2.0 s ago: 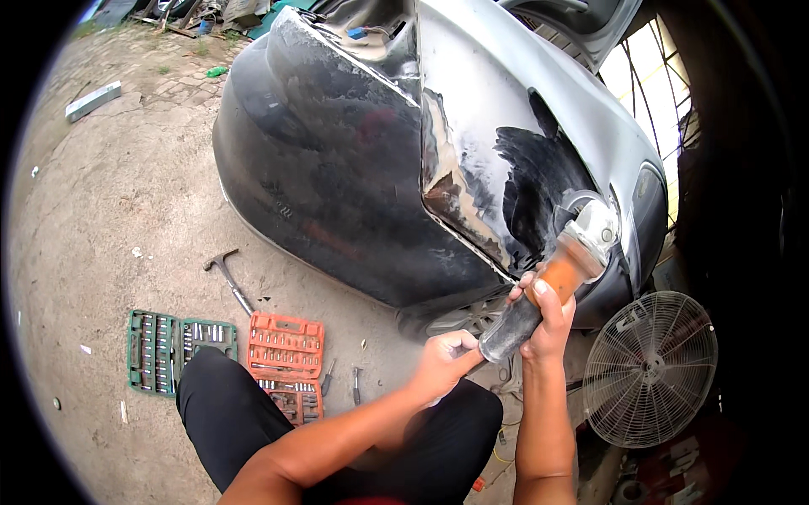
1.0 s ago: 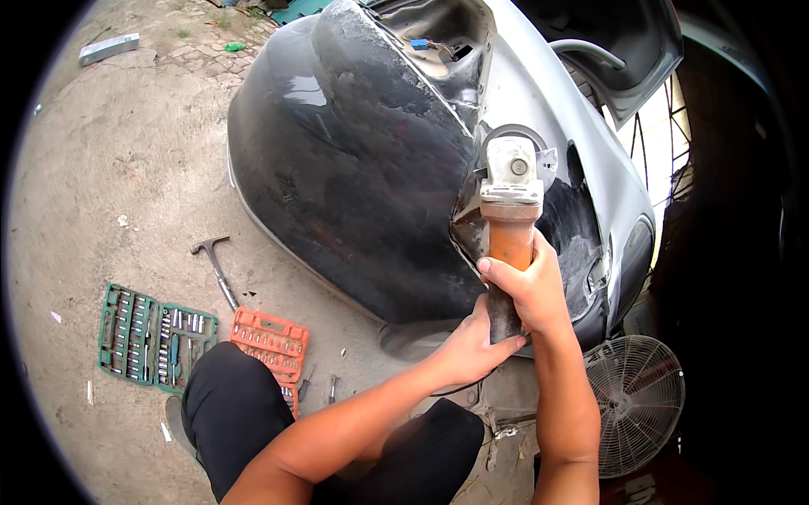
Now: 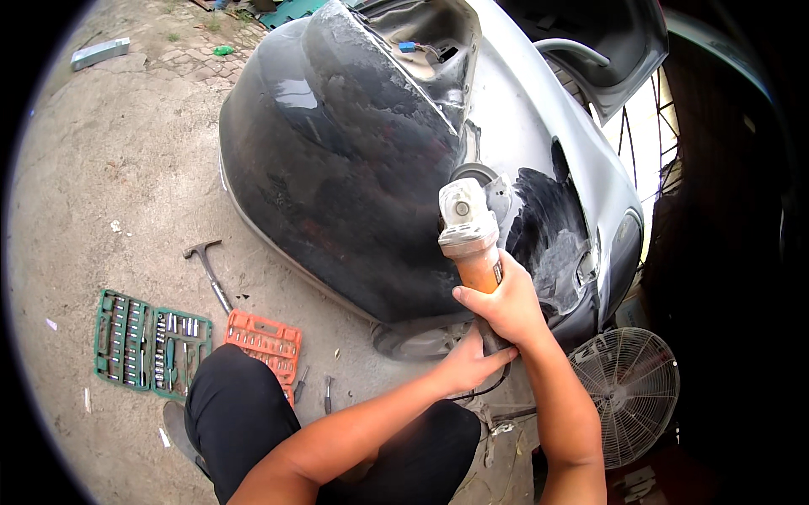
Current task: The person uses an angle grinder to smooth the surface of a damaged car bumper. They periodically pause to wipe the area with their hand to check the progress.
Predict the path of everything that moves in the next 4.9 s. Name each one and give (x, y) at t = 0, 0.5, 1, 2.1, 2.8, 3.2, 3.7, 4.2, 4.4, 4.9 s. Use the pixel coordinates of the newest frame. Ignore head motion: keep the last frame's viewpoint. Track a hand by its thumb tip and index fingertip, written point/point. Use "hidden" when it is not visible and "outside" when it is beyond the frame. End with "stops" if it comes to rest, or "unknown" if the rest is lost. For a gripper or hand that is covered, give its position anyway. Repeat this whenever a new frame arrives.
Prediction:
orange and silver angle grinder: (475, 259) (485, 286) (525, 315) (493, 313) (483, 287) (485, 294) (498, 314) (509, 327) (514, 332) (542, 360)
left hand: (515, 349)/(507, 313) (498, 371)/(493, 339) (491, 392)/(478, 356) (486, 389)/(474, 355) (515, 347)/(517, 342) (519, 347)/(519, 345) (512, 371)/(526, 350) (489, 367)/(491, 355) (477, 365)/(480, 353) (460, 343)/(461, 330)
right hand: (460, 291)/(478, 266) (465, 314)/(481, 293) (506, 332)/(508, 312) (475, 338)/(485, 314) (481, 319)/(499, 288) (491, 320)/(509, 295) (504, 338)/(519, 314) (518, 353)/(531, 332) (523, 357)/(536, 336) (524, 381)/(540, 369)

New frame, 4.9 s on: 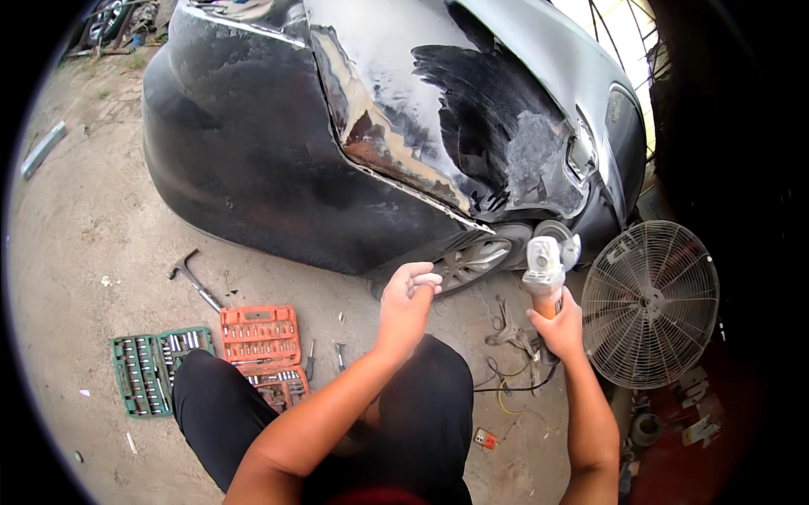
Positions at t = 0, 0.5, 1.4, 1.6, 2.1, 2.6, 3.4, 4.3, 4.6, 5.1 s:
orange and silver angle grinder: (547, 280) (524, 282) (522, 307) (517, 306) (497, 317) (493, 320) stops
black car rear bumper: (276, 170) (265, 175) (254, 194) (258, 191) (263, 180) (263, 180) (274, 191) (291, 190) stops
left hand: (428, 282)/(430, 266) (346, 211)/(358, 173) (334, 208)/(342, 197) (337, 201)/(348, 188) (338, 198)/(357, 173) (318, 195)/(340, 187) (313, 189)/(336, 181) (310, 196)/(350, 162) (307, 234)/(341, 181) (323, 227)/(338, 174)
right hand: (530, 310)/(549, 291) (518, 275)/(517, 265) (528, 298)/(518, 289) (529, 297)/(516, 291) (520, 299)/(506, 298) (515, 308)/(508, 310) (513, 308)/(493, 304) (510, 310)/(495, 309) (510, 307)/(495, 307) (509, 304)/(493, 302)

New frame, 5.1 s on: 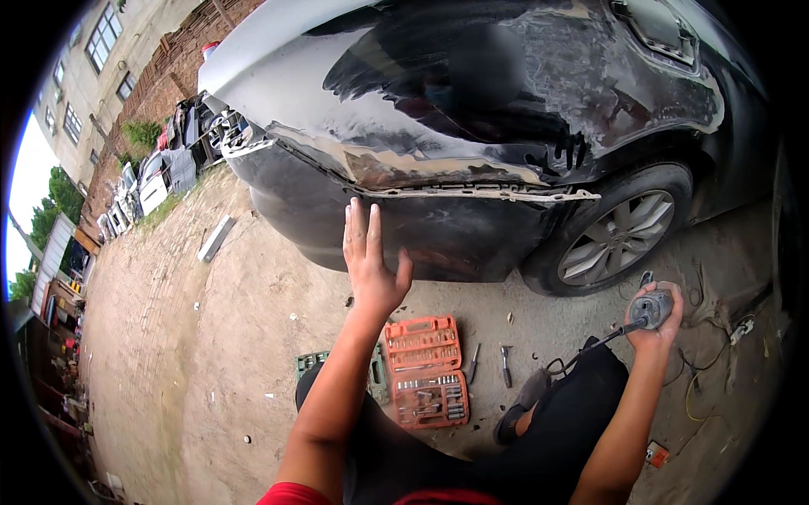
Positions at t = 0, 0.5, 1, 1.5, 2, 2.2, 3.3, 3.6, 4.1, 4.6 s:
left hand: (398, 249)/(375, 204) (413, 214)/(408, 187) (409, 219)/(406, 195) (406, 222)/(386, 176) (444, 176)/(391, 122) (466, 199)/(445, 132) (502, 127)/(479, 50) (272, 62)/(214, 59) (575, 128)/(570, 55) (318, 98)/(266, 62)

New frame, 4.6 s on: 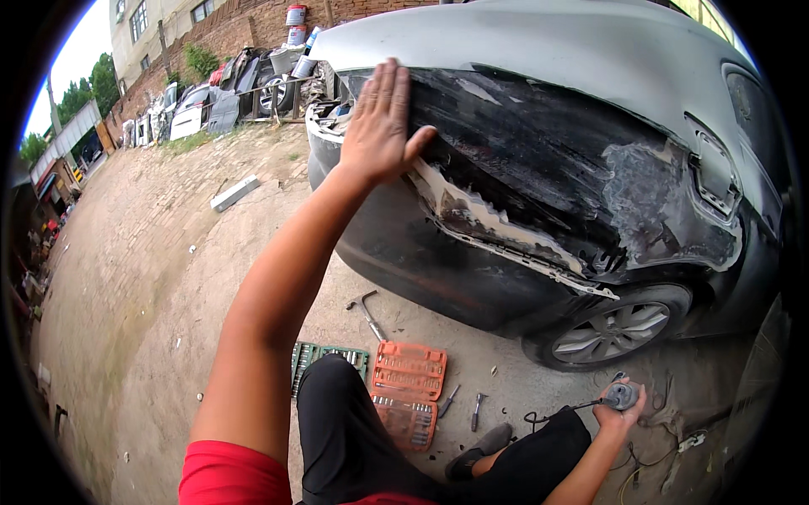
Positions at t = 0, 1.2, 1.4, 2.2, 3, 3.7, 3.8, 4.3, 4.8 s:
orange and silver angle grinder: (619, 395) (617, 386) (632, 378) (463, 277) (446, 282) (442, 268) (440, 267) (444, 255) (445, 254)
left hand: (433, 129)/(401, 71) (296, 141)/(265, 133) (467, 342)/(469, 310) (417, 353)/(421, 344) (431, 374)/(428, 339) (429, 353)/(429, 331) (429, 354)/(428, 332) (437, 345)/(437, 323) (443, 346)/(443, 325)
right hand: (644, 382)/(633, 380) (644, 375)/(634, 373) (635, 369)/(632, 359) (427, 295)/(442, 275) (402, 304)/(416, 289) (400, 287)/(416, 263) (398, 288)/(415, 263) (401, 278)/(421, 253) (402, 281)/(421, 261)

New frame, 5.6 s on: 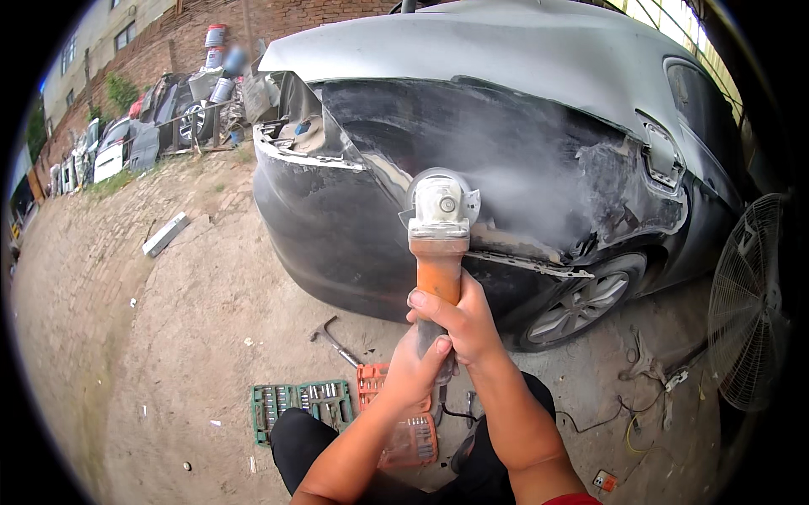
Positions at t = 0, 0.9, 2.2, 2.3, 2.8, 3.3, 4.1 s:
right hand: (417, 296)/(422, 278) (428, 305)/(431, 292) (431, 302)/(435, 288) (430, 297)/(434, 284) (426, 298)/(434, 283) (424, 303)/(431, 288) (426, 312)/(431, 296)

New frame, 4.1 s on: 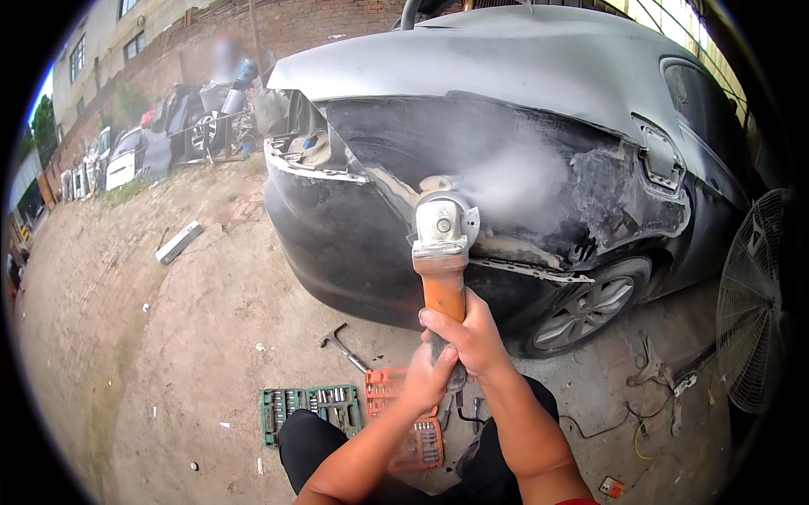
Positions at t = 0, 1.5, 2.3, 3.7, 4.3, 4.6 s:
orange and silver angle grinder: (442, 282) (447, 277) (474, 265) (478, 275) (475, 271) (468, 267)
left hand: (451, 346)/(459, 339) (451, 342)/(463, 342) (488, 332)/(508, 323) (490, 339)/(513, 335) (487, 338)/(514, 336) (476, 331)/(511, 334)
right hand: (425, 313)/(432, 299) (426, 305)/(435, 295) (450, 297)/(465, 284) (451, 304)/(469, 289) (451, 302)/(466, 286) (448, 297)/(467, 280)

